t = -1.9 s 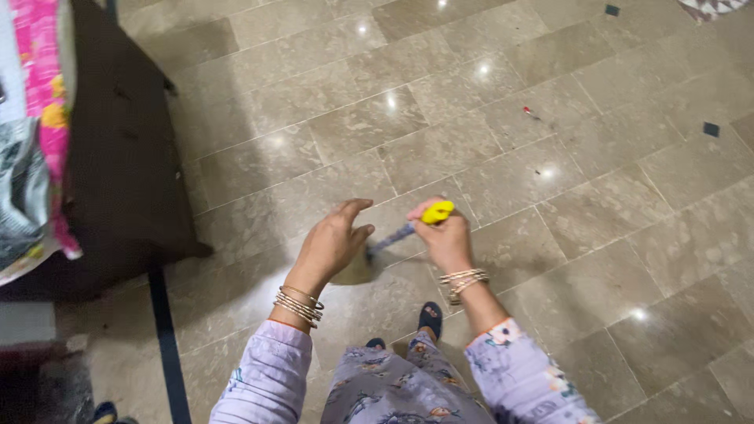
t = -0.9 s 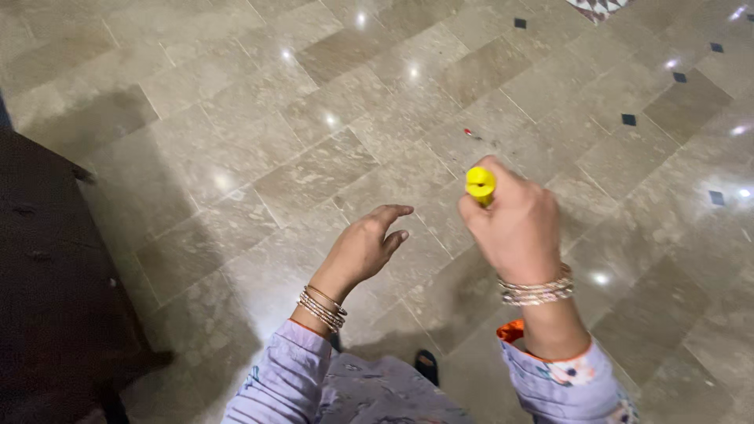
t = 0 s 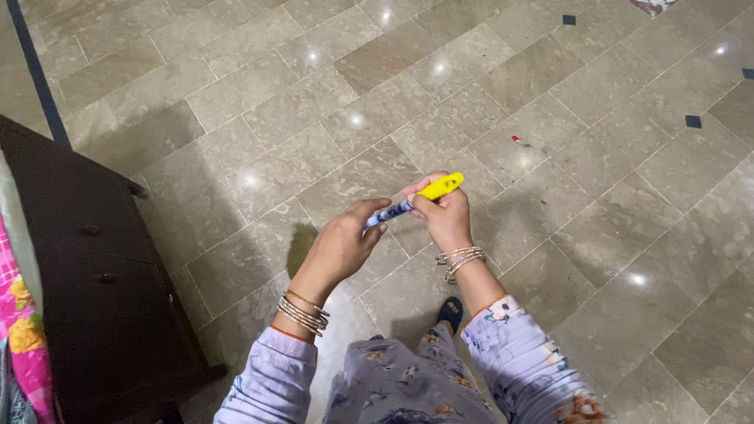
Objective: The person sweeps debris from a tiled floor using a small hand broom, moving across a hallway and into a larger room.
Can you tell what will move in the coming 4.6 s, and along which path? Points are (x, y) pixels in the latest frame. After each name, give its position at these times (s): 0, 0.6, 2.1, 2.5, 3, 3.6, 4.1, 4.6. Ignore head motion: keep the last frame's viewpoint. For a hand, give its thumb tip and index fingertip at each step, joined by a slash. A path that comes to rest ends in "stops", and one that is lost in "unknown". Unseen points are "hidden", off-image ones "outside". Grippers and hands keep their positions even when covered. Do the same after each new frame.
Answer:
broom with blue-white shaft and yellow grip: (391, 212) (582, 146) (404, 106) (540, 94) (603, 15) outside (378, 4) (452, 26)
left hand: (386, 228)/(388, 203) (517, 166)/(521, 146) (391, 92)/(394, 75) (488, 69)/(494, 55) (510, 45)/(510, 36) (419, 7)/outside (368, 14)/(372, 4) outside
right hand: (414, 197)/(421, 186) (574, 153)/(579, 140) (418, 97)/(424, 87) (549, 77)/(554, 66) (594, 21)/(603, 3) outside outside (460, 14)/(465, 4)

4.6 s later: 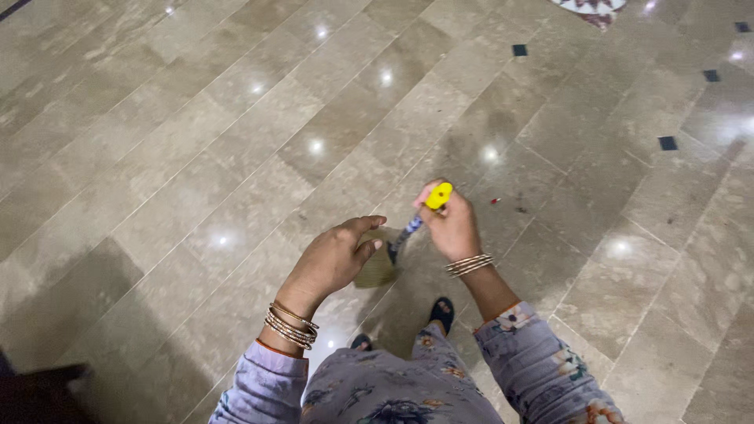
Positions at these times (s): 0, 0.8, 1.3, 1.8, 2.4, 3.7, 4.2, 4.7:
broom with blue-white shaft and yellow grip: (411, 227) (586, 137) (467, 73) (344, 86) (488, 52) outside outside outside
small red scrap of debris: (495, 200) (652, 114) hidden hidden hidden hidden hidden hidden
left hand: (380, 244)/(384, 219) (503, 165)/(509, 146) (393, 114)/(401, 95) (325, 114)/(333, 97) (381, 66)/(391, 48) outside outside outside
right hand: (419, 208)/(423, 200) (577, 143)/(582, 129) (499, 39)/(504, 25) (366, 68)/(371, 56) (477, 55)/(478, 45) outside outside outside

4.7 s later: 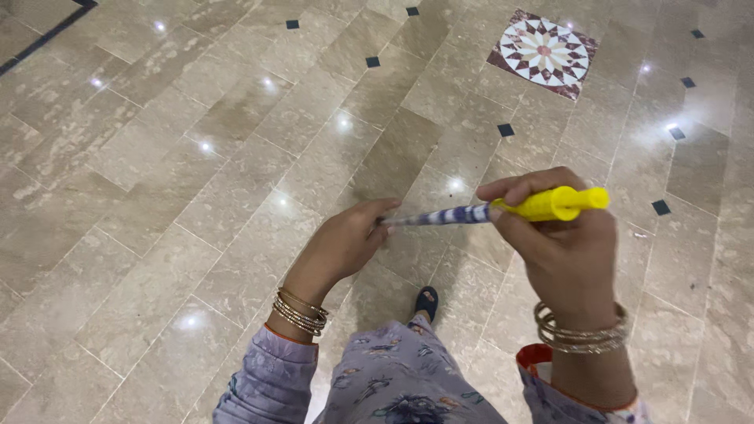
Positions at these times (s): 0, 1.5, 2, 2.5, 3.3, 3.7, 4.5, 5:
broom with blue-white shaft and yellow grip: (457, 216) (546, 75) (305, 92) (261, 136) (408, 58) outside (403, 52) outside
left hand: (391, 232)/(396, 204) (437, 122)/(438, 101) (281, 119)/(283, 92) (239, 130)/(236, 110) (379, 65)/(379, 41) (371, 36)/(372, 11) outside outside
right hand: (495, 212)/(508, 196) (526, 78)/(527, 68) (331, 66)/(332, 39) (269, 120)/(275, 107) (406, 63)/(406, 51) outside (411, 34)/(414, 24) outside

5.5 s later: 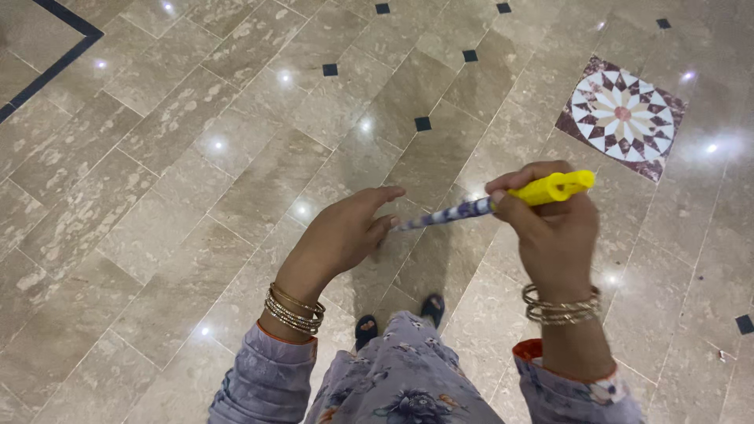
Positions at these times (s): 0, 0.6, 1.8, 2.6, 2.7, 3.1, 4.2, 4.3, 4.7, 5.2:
broom with blue-white shaft and yellow grip: (459, 212) (538, 183) (461, 56) (442, 3) outside outside outside outside outside outside
left hand: (394, 222)/(399, 192) (484, 163)/(489, 136) (437, 58)/(447, 36) (376, 21)/outside (374, 19)/outside outside outside outside outside outside
right hand: (499, 195)/(514, 180) (557, 167)/(566, 157) (486, 54)/(495, 42) (429, 10)/outside outside outside outside outside outside outside

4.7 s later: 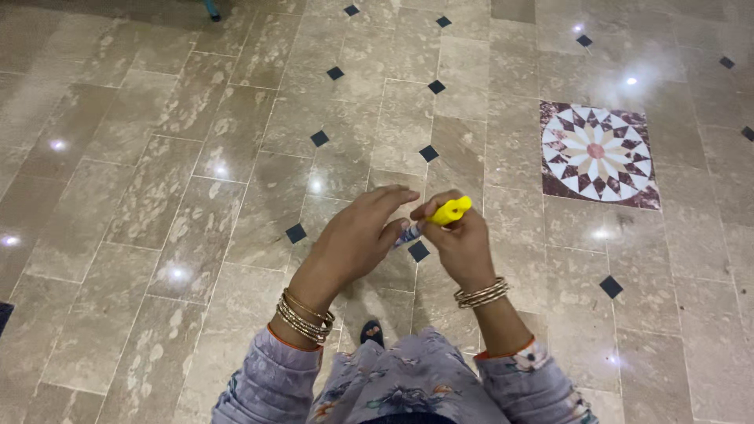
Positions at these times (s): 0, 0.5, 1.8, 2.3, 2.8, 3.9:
broom with blue-white shaft and yellow grip: (411, 233) (455, 204) (519, 137) (583, 25) (482, 60) outside
left hand: (405, 226)/(415, 194) (371, 208)/(378, 179) (497, 110)/(506, 87) (528, 70)/(532, 46) (483, 42)/(488, 17) outside
right hand: (424, 223)/(430, 212) (450, 204)/(449, 194) (517, 151)/(520, 141) (589, 54)/(600, 43) (489, 63)/(496, 53) outside

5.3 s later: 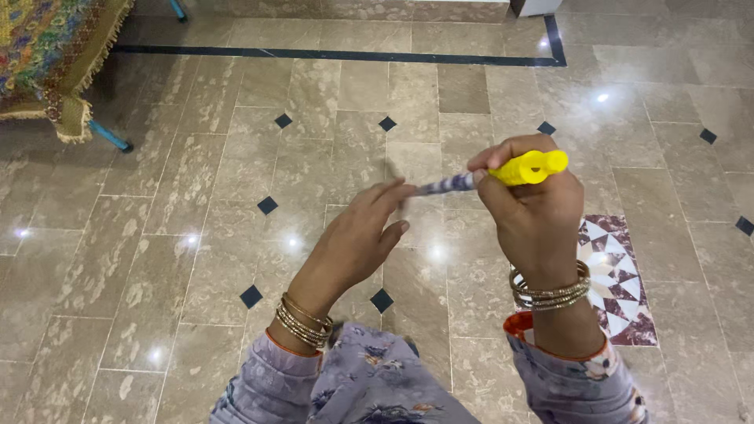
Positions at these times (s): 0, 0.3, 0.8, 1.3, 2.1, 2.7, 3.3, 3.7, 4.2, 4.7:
broom with blue-white shaft and yellow grip: (454, 184) (407, 177) (438, 143) (326, 51) (377, 118) (280, 41) (330, 83) (433, 72) outside outside
left hand: (406, 228)/(412, 189) (404, 190)/(410, 151) (360, 138)/(366, 106) (309, 101)/(308, 66) (303, 121)/(304, 96) (258, 104)/(254, 76) (295, 77)/(293, 56) (345, 48)/(347, 29) (323, 15)/outside outside
right hand: (477, 173)/(489, 160) (429, 168)/(442, 154) (433, 144)/(437, 135) (340, 43)/(339, 26) (374, 121)/(374, 109) (297, 30)/(293, 13) (346, 70)/(353, 60) (430, 66)/(433, 59) outside outside

